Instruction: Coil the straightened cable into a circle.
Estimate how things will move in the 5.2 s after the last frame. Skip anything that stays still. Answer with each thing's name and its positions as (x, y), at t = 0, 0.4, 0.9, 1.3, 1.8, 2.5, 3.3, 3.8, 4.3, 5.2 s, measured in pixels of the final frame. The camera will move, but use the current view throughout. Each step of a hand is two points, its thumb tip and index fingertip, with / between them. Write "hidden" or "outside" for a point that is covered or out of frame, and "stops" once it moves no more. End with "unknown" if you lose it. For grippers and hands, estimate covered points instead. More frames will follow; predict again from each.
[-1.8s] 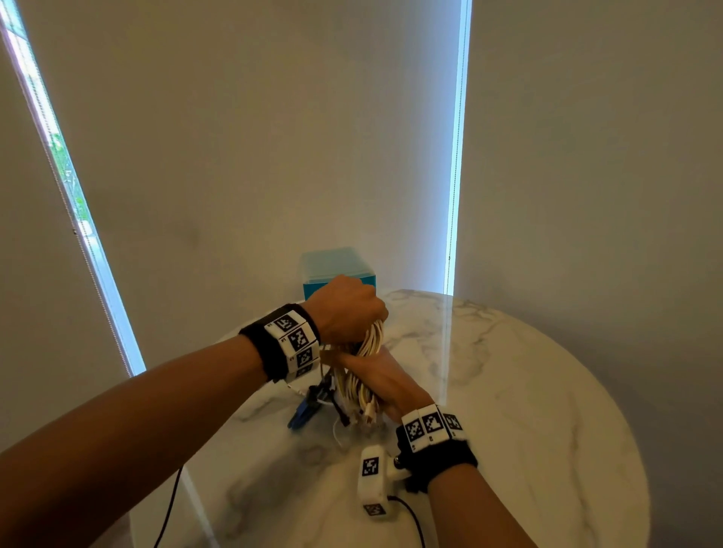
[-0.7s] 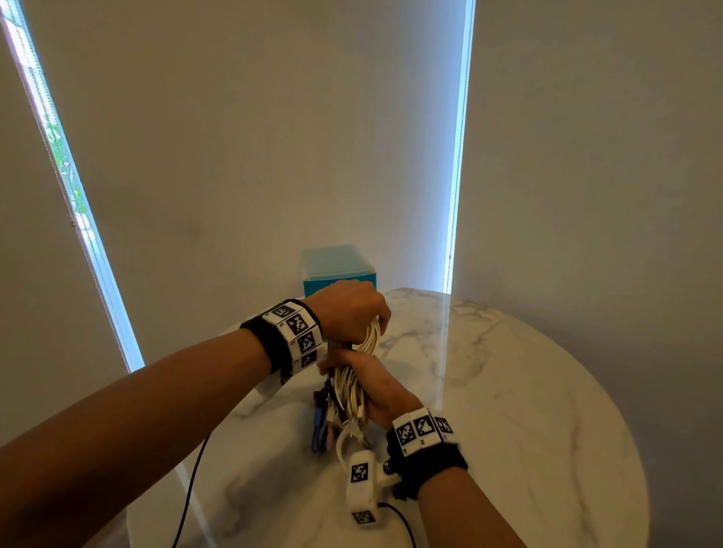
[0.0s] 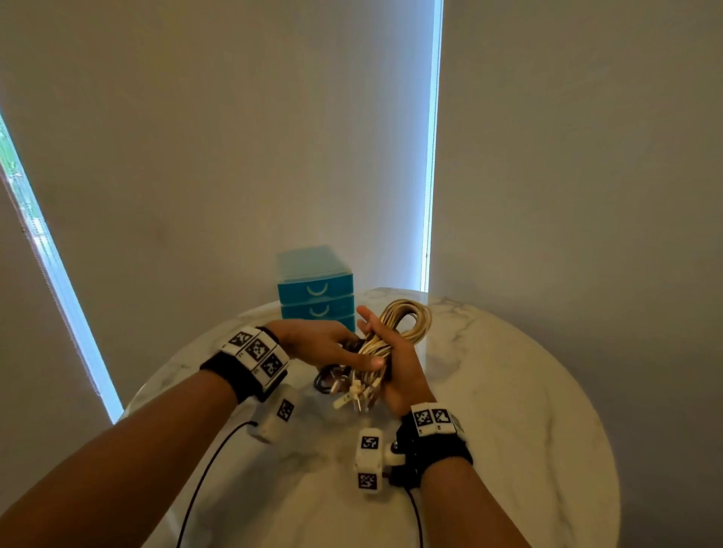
coiled bundle of cables: (381, 347) (375, 348) (368, 350) (388, 337) (391, 338) (357, 368) (356, 368) (380, 357) (376, 360) (370, 360)
left hand: (380, 360)/(365, 368) (344, 372)/(354, 370) (343, 381)/(342, 371) (346, 363)/(327, 376) (355, 358)/(338, 355) (349, 320)/(320, 348) (349, 309)/(338, 314) (370, 319)/(368, 330) (377, 342)/(355, 316) (369, 320)/(359, 331)
right hand: (375, 321)/(362, 312) (374, 317)/(355, 311) (358, 322)/(337, 325) (377, 317)/(363, 331) (379, 323)/(369, 329) (361, 308)/(330, 339) (343, 367)/(339, 369) (369, 352)/(360, 353) (353, 351)/(352, 357) (364, 337)/(354, 351)

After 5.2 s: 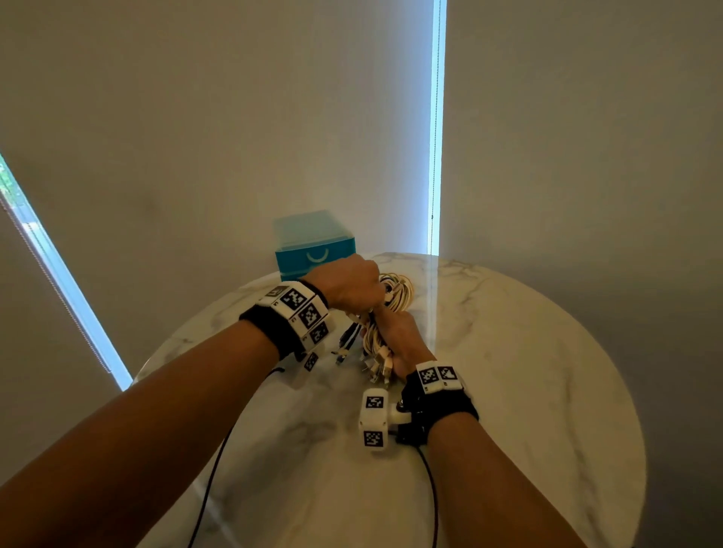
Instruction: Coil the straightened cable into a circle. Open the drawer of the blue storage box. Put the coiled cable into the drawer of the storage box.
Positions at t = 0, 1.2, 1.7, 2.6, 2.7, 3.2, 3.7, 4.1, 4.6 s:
coiled bundle of cables: (377, 327) (372, 329) (359, 307) (364, 315) (368, 312) (380, 289) (412, 267) (314, 223) (333, 266)
blue storage box with clear frame: (314, 251) (314, 251) (314, 251) (314, 251) (329, 276) (315, 285) (267, 278) (255, 290) (244, 290)
blue plastic drawer: (316, 255) (316, 255) (316, 255) (339, 275) (324, 283) (322, 285) (340, 302) (332, 309) (332, 309)
left hand: (375, 285)/(365, 297) (375, 284)/(359, 279) (310, 301)/(311, 255) (314, 253)/(319, 267) (279, 234)/(290, 238) (277, 271)/(293, 271) (280, 273)/(255, 274) (289, 264)/(284, 280) (288, 267)/(285, 276)
right hand: (369, 303)/(360, 319) (347, 318)/(347, 323) (342, 292)/(340, 286) (348, 281)/(333, 290) (352, 285)/(337, 289) (358, 282)/(342, 286) (379, 277)/(379, 284) (329, 246)/(327, 228) (350, 290)/(344, 253)

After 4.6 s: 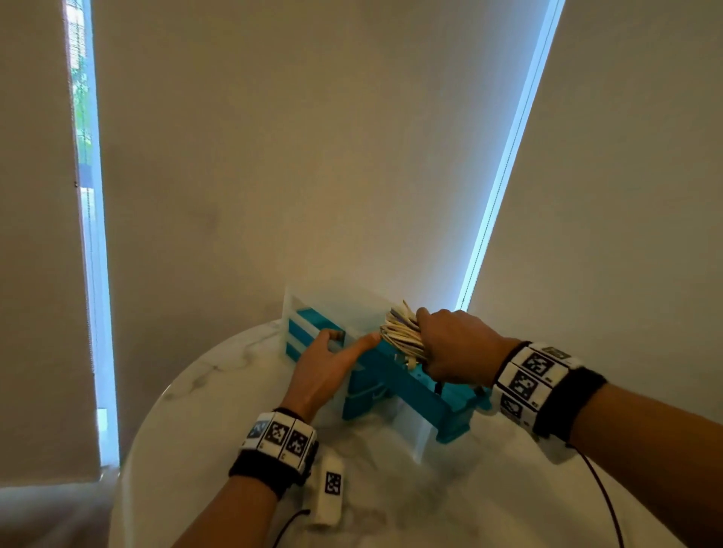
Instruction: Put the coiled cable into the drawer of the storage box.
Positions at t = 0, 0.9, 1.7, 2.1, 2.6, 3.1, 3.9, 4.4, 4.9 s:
coiled bundle of cables: (407, 337) (437, 360) (431, 368) (432, 366) (417, 353) (422, 362) (421, 351) (419, 345) (425, 342)
blue storage box with clear frame: (339, 345) (343, 341) (345, 343) (346, 343) (349, 341) (342, 339) (341, 342) (354, 354) (349, 355)
blue plastic drawer: (420, 388) (420, 388) (420, 388) (420, 388) (420, 388) (442, 387) (442, 379) (448, 365) (455, 359)
left hand: (378, 331)/(352, 332) (394, 339)/(351, 332) (386, 327)/(353, 333) (385, 327)/(357, 333) (388, 328)/(366, 332) (387, 327)/(361, 335) (391, 330)/(356, 344) (366, 276)/(324, 261) (366, 301)/(315, 285)
right hand: (421, 366)/(420, 326) (398, 359)/(408, 370) (403, 307)/(420, 328) (409, 323)/(433, 348) (388, 355)/(411, 332) (404, 341)/(407, 332) (406, 377)/(407, 331) (450, 414)/(435, 328) (453, 393)/(440, 332)

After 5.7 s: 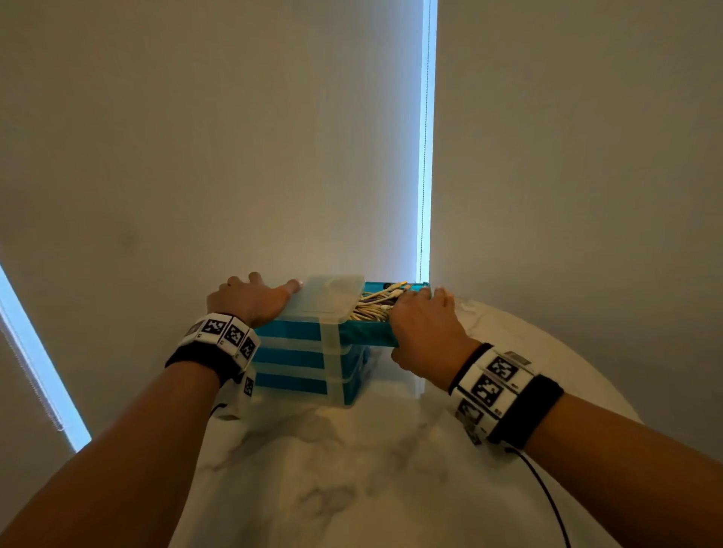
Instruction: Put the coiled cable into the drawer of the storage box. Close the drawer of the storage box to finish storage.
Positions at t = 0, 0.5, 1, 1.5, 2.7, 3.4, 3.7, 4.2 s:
coiled bundle of cables: (378, 303) (368, 306) (369, 305) (365, 306) (378, 313) (366, 330) (367, 331) (356, 325)
blue storage box with clear frame: (307, 339) (307, 339) (306, 339) (310, 339) (319, 342) (343, 335) (347, 334) (350, 326)
blue plastic drawer: (381, 320) (368, 322) (379, 317) (370, 316) (391, 329) (368, 346) (366, 352) (360, 342)
left hand: (298, 281)/(254, 278) (298, 281)/(254, 279) (297, 281)/(253, 279) (301, 283)/(254, 280) (379, 320)/(324, 284) (377, 306)/(360, 276) (370, 312)/(362, 276) (361, 316)/(370, 280)
right hand: (401, 354)/(408, 312) (383, 347)/(389, 300) (392, 344)/(395, 285) (371, 352)/(381, 290) (395, 322)/(388, 300) (356, 353)/(389, 319) (363, 355)/(381, 310) (347, 357)/(382, 318)

